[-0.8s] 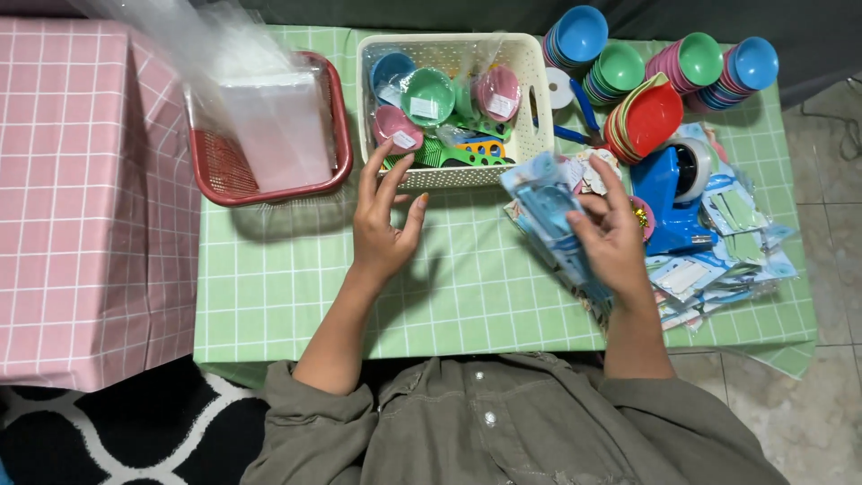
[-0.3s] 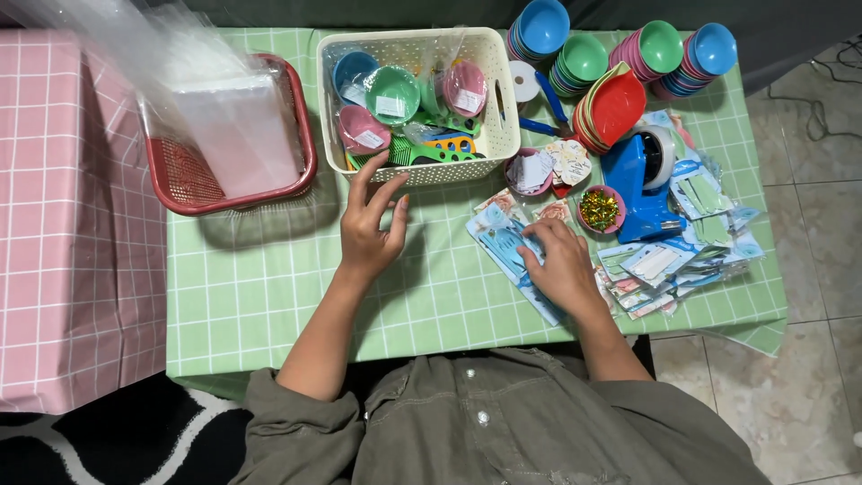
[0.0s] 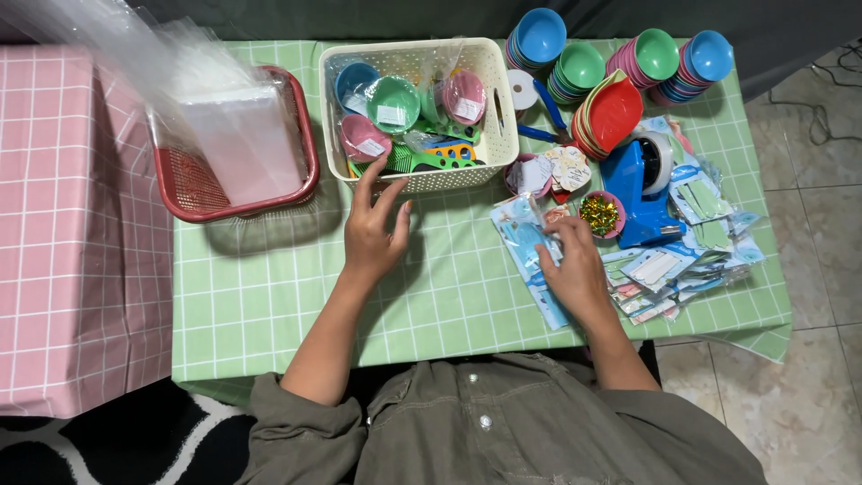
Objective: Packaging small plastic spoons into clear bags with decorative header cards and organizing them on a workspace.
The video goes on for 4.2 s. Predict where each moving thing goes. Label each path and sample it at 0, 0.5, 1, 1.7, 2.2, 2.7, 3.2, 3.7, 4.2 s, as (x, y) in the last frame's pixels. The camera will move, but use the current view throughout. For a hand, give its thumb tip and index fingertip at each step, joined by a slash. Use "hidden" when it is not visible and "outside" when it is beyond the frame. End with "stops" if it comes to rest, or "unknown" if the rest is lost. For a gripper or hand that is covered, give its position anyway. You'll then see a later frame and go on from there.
stack of clear plastic bags: (242, 141) (242, 141) (242, 141) (246, 138) (222, 152) (230, 139) (237, 138) stops
single clear plastic bag: hidden hidden hidden hidden hidden hidden (94, 136) (227, 240) (485, 267)
left hand: (406, 199)/(406, 179) (408, 204)/(405, 182) (377, 196)/(380, 186) (244, 128)/(234, 99) (255, 239)/(250, 209) (216, 166)/(168, 122) (192, 107)/(160, 114) (55, 160)/(68, 157) (466, 230)/(470, 215)
right hand: (539, 249)/(545, 233) (516, 271)/(500, 250) (481, 287)/(475, 261) (489, 284)/(483, 254) (487, 283)/(478, 254) (488, 284)/(481, 254) (521, 261)/(507, 236) (655, 117)/(653, 101) (478, 257)/(471, 246)

